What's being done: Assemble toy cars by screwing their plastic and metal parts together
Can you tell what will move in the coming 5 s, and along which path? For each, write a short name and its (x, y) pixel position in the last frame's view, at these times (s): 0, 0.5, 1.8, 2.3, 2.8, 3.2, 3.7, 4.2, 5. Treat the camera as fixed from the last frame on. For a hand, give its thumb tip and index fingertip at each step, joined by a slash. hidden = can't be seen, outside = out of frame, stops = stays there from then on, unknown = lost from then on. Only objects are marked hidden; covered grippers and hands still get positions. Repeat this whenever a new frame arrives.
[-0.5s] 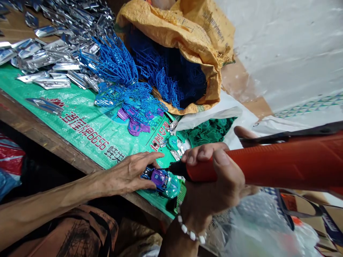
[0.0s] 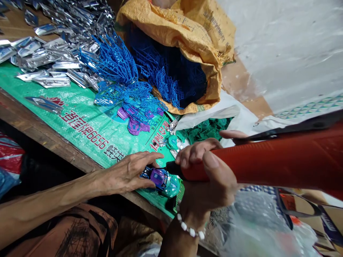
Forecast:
red electric screwdriver: (268, 161) outside (325, 242) outside (311, 203) (281, 190) (276, 189) (277, 197) (274, 201)
left hand: (155, 184)/(164, 157) (155, 181)/(163, 156) (150, 177)/(157, 172) unknown
right hand: (204, 146)/(213, 138) (249, 171)/(257, 157) (240, 198)/(259, 195) (255, 202)/(284, 202) (244, 169)/(248, 164) (219, 163)/(218, 170) (210, 163)/(228, 162) (214, 170)/(227, 172) (201, 172)/(198, 179)

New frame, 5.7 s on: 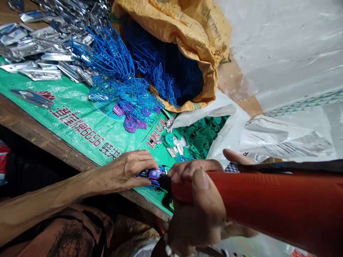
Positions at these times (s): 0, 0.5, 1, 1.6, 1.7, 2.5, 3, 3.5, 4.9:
blue, purple and teal toy car: (154, 176) (156, 177) (159, 177) (158, 176) (156, 175) (157, 174) (156, 174) (157, 174) (141, 167)
left hand: (155, 183)/(160, 175) (154, 182)/(160, 173) (154, 188)/(164, 175) (152, 176)/(151, 183) (150, 172)/(151, 180) (152, 173)/(154, 179) (149, 172)/(147, 180) (148, 174)/(151, 175) (138, 175)/(142, 162)

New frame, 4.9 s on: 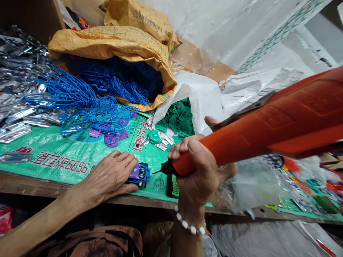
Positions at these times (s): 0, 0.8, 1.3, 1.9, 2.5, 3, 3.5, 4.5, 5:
red electric screwdriver: hidden (230, 116) (224, 117) (222, 102) (208, 114) (213, 74) stops
blue, purple and teal toy car: (135, 173) (135, 174) (136, 174) (136, 174) (119, 154) (121, 158) (102, 157) (117, 158) (108, 160)
shiny silver side panel: hidden hidden hidden hidden hidden hidden hidden (129, 152) (116, 158)
left hand: (136, 182)/(134, 169) (134, 183)/(132, 171) (135, 183)/(133, 172) (135, 181)/(133, 170) (123, 161)/(119, 143) (102, 142)/(120, 138) (102, 144)/(104, 135) (117, 149)/(116, 141) (108, 153)/(110, 146)

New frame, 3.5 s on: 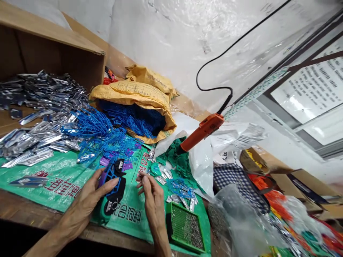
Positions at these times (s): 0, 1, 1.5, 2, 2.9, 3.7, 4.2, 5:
blue, purple and teal toy car: (112, 187) (126, 190) (118, 191) (118, 191) (124, 195) (127, 215) (126, 218) (131, 220)
shiny silver side panel: hidden (137, 184) (128, 189) (130, 193) (137, 196) (131, 211) (124, 213) (126, 219)
left hand: (118, 175)/(115, 164) (129, 181)/(123, 171) (120, 184)/(117, 175) (115, 182)/(115, 174) (123, 179)/(121, 169) (123, 228)/(142, 180) (129, 231)/(142, 190) (127, 225)/(134, 209)
right hand: (143, 176)/(138, 174) (140, 189)/(137, 182) (130, 205)/(132, 184) (132, 207)/(131, 196) (140, 200)/(139, 193) (136, 216)/(130, 214) (131, 219)/(122, 215) (147, 214)/(147, 199)

